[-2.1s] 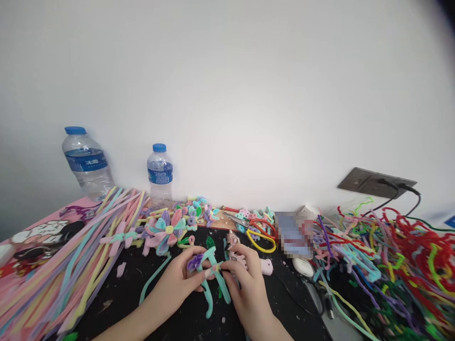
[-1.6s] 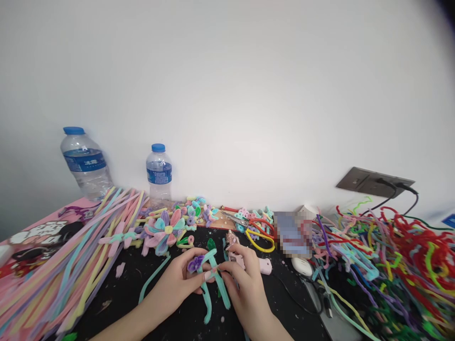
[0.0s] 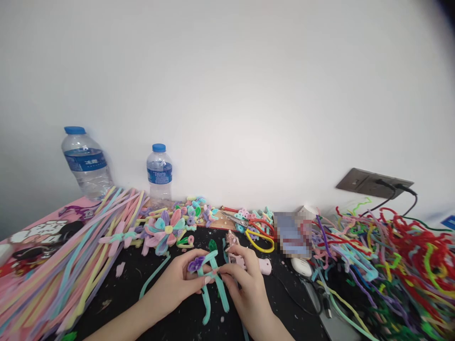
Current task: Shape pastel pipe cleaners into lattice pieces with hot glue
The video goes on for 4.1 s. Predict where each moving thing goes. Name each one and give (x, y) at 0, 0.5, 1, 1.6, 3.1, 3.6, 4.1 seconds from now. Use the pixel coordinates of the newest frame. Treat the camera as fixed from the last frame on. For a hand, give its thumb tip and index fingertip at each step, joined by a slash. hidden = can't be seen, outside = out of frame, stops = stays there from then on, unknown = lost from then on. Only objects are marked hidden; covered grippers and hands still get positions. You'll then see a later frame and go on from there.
mint green pipe cleaner lattice piece with purple decoration: (211, 275) (207, 269) (202, 260) (200, 258) (215, 217) stops
left hand: (214, 276)/(212, 255) (209, 265)/(207, 248) (202, 255)/(198, 234) (199, 250)/(196, 244) (190, 212)/(189, 214) (131, 241)/(135, 233) unknown
right hand: (228, 270)/(220, 270) (235, 270)/(225, 262) (242, 262)/(239, 272) (252, 253)/(247, 253) (252, 253)/(251, 266) (249, 254)/(251, 274) (249, 256)/(251, 276)

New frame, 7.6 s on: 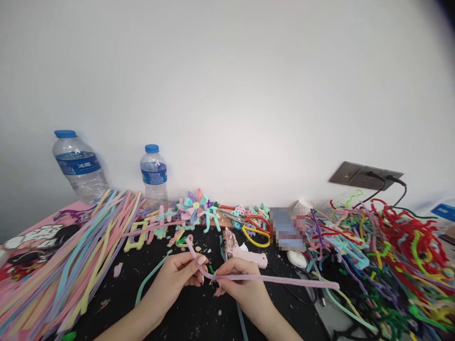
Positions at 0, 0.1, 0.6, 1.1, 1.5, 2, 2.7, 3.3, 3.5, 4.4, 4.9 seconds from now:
long pale pink pipe cleaner: (245, 278) (247, 277) (246, 274) (245, 275) (233, 268) (232, 257) (223, 260) (237, 254) (246, 258) (244, 262) (253, 260)
left hand: (208, 257)/(208, 268) (208, 259)/(209, 270) (210, 263)/(204, 282) (205, 258)/(197, 277) (214, 278)/(203, 293) (216, 306)/(209, 319) (212, 324)/(204, 339) (216, 297)/(222, 286) (208, 279)/(216, 270) (206, 276)/(216, 278) (206, 271)/(212, 279)
right hand: (213, 279)/(217, 279) (213, 279)/(217, 279) (214, 275)/(217, 275) (215, 274)/(220, 283) (223, 268)/(225, 280) (216, 282)/(221, 292) (211, 291)/(218, 287) (222, 266)/(226, 271) (225, 264)/(228, 269) (225, 266)/(227, 270) (228, 263)/(228, 266)

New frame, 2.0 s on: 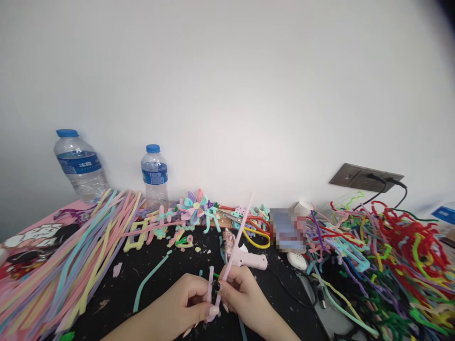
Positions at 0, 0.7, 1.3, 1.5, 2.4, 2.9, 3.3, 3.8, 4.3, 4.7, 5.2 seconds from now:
long pale pink pipe cleaner: (232, 258) (222, 261) (237, 255) (246, 259) (244, 263) (253, 261) (252, 260) (251, 268) (211, 302) (216, 313) (212, 314)
left hand: (215, 307)/(209, 320) (211, 326)/(203, 340) (215, 298)/(222, 288) (207, 280)/(216, 271) (206, 277)/(216, 279) (206, 272)/(211, 280) (206, 271)/(210, 274) (208, 264)/(209, 261) (201, 252)/(205, 245) (214, 273)/(215, 260) (212, 268)/(215, 262)
right hand: (215, 283)/(221, 293) (210, 292)/(217, 288) (222, 267)/(226, 272) (225, 265)/(228, 269) (225, 266)/(227, 271) (228, 264)/(228, 267) (231, 259)/(231, 269) (226, 264)/(228, 266) (217, 280)/(209, 276) (215, 284)/(217, 298) (223, 277)/(224, 290)

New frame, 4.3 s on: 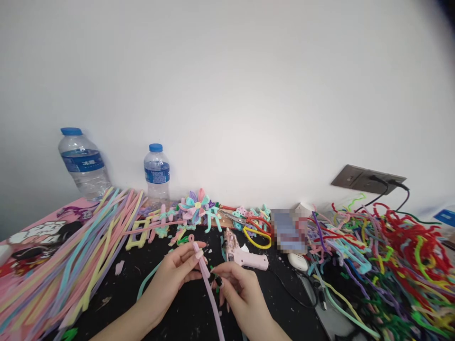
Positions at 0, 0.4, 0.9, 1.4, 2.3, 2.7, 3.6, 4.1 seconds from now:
long pale pink pipe cleaner: (213, 301) (217, 312) (213, 313) (204, 311) (226, 308) (226, 280) (245, 262) (254, 265)
left hand: (203, 251)/(207, 244) (215, 272)/(217, 259) (214, 267)/(216, 261) (213, 267)/(214, 268) (208, 264)/(201, 283) (193, 242)/(188, 262) (202, 249)/(197, 271) (206, 256)/(206, 273)
right hand: (219, 279)/(211, 275) (217, 284)/(219, 297) (224, 276)/(225, 289) (236, 261)/(235, 275) (233, 256)/(234, 276) (229, 260)/(224, 266) (233, 259)/(229, 262) (240, 255)/(241, 275)

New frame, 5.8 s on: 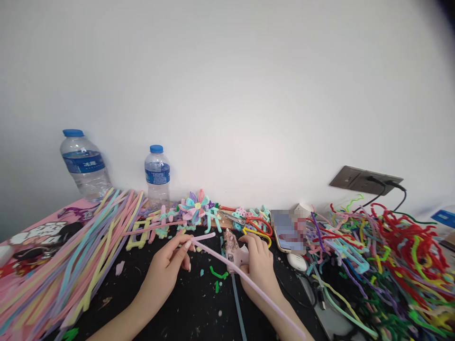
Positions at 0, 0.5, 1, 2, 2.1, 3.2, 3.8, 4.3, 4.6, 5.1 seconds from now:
long pale pink pipe cleaner: (232, 266) (228, 263) (221, 273) (214, 227) (216, 232) (230, 246) stops
pink hot glue gun: (237, 255) (237, 250) (267, 235) (280, 237) (276, 239) (238, 256) stops
left hand: (190, 242)/(195, 240) (187, 237)/(190, 237) (186, 235)/(189, 239) (183, 236)/(183, 247) (186, 238)/(185, 249) (196, 251)/(197, 261) (196, 251)/(196, 261) (195, 250)/(194, 261) stops
right hand: (251, 271)/(239, 245) (253, 264)/(243, 242) (257, 240)/(256, 247) (267, 238)/(264, 246) unknown

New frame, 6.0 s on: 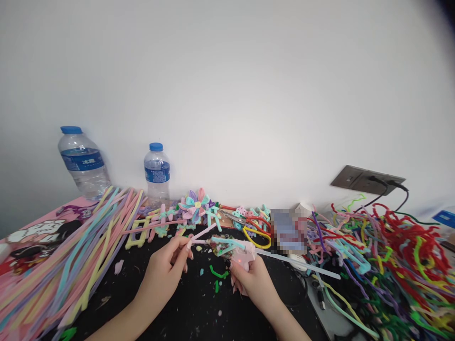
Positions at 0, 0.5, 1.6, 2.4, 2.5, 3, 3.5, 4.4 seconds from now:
long pale pink pipe cleaner: (227, 244) (226, 243) (224, 246) (218, 248) (219, 239) (207, 218) (230, 240) (251, 260)
pink hot glue gun: (242, 253) (242, 252) (242, 253) (237, 257) (236, 257) (226, 264) (230, 256) (231, 254)
left hand: (192, 245)/(191, 256) (191, 244)/(191, 255) (189, 242)/(189, 251) (187, 238)/(187, 246) (184, 235)/(184, 243) (174, 228)/(177, 235) (192, 240)/(194, 251) (207, 260)/(209, 272)
right hand: (227, 259)/(233, 274) (228, 259)/(235, 275) (230, 261)/(234, 273) (231, 263)/(229, 266) (233, 263)/(232, 265) (238, 274)/(229, 253) (239, 258)/(237, 252) (244, 251)/(235, 240)

